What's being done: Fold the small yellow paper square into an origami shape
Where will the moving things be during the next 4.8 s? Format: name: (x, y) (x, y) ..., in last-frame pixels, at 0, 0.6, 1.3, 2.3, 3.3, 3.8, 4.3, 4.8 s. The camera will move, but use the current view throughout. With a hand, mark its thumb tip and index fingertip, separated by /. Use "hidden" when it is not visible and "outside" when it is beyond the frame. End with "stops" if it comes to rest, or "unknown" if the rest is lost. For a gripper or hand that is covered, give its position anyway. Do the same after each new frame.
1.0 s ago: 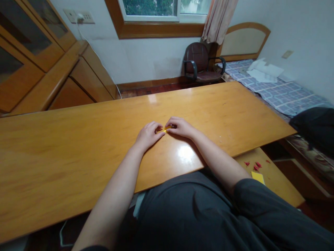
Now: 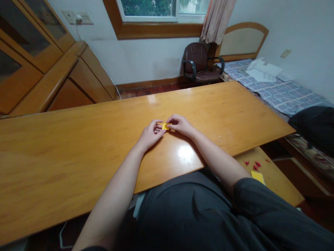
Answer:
small yellow folded paper: (165, 127) (163, 128) (163, 126) (162, 124) (163, 122) stops
left hand: (165, 131)/(163, 123) (163, 129)/(161, 126) (161, 126)/(159, 124) (160, 125)/(158, 126) (157, 126)/(158, 126) (159, 127)/(160, 124) stops

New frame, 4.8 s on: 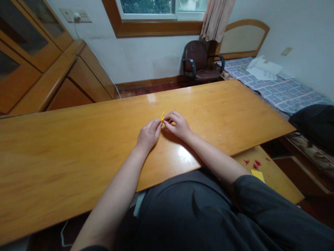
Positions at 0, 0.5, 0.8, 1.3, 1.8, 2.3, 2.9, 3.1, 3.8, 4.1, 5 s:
small yellow folded paper: (162, 119) (162, 119) (163, 119) (162, 118) (162, 118) (162, 119) (162, 120) (162, 120) (164, 125) stops

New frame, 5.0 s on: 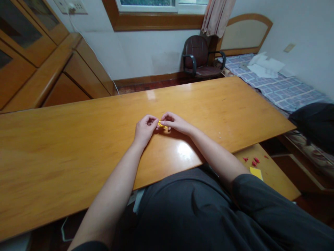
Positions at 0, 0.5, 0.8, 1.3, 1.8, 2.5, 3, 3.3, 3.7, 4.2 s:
small yellow folded paper: (162, 125) (163, 119) (162, 117) (162, 119) (163, 120) (162, 121) (162, 128) (161, 125) (157, 121) (160, 120)
right hand: (161, 124)/(162, 121) (162, 122)/(163, 116) (163, 121)/(166, 113) (164, 119)/(165, 118) (162, 120)/(165, 119) (162, 123)/(162, 119) (163, 131)/(160, 119) (163, 123)/(161, 117) (161, 124)/(159, 122) (163, 120)/(163, 121)

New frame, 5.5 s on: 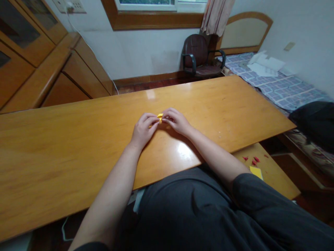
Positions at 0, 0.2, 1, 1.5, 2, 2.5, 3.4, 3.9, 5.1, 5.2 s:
left hand: (158, 123)/(159, 122) (158, 123)/(159, 122) (157, 121)/(152, 114) (156, 119)/(154, 118) (156, 120)/(156, 121) (157, 120)/(157, 121) (158, 120)/(156, 118) stops

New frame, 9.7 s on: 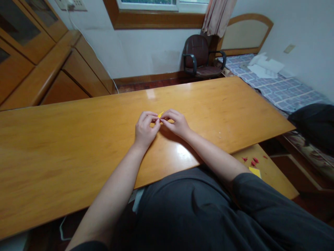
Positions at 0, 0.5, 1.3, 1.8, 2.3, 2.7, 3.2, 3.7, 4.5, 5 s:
small yellow folded paper: (160, 116) (160, 116) (161, 118) (160, 119) (161, 120) (161, 123) (161, 122) (158, 120) (158, 115) (158, 120)
left hand: (158, 120)/(159, 121) (159, 120)/(159, 119) (158, 121)/(158, 123) (157, 121)/(157, 122) (157, 121)/(157, 123) (161, 122)/(160, 117) (160, 123)/(160, 114) (157, 119)/(156, 113) (158, 119)/(154, 110) (158, 123)/(157, 120)

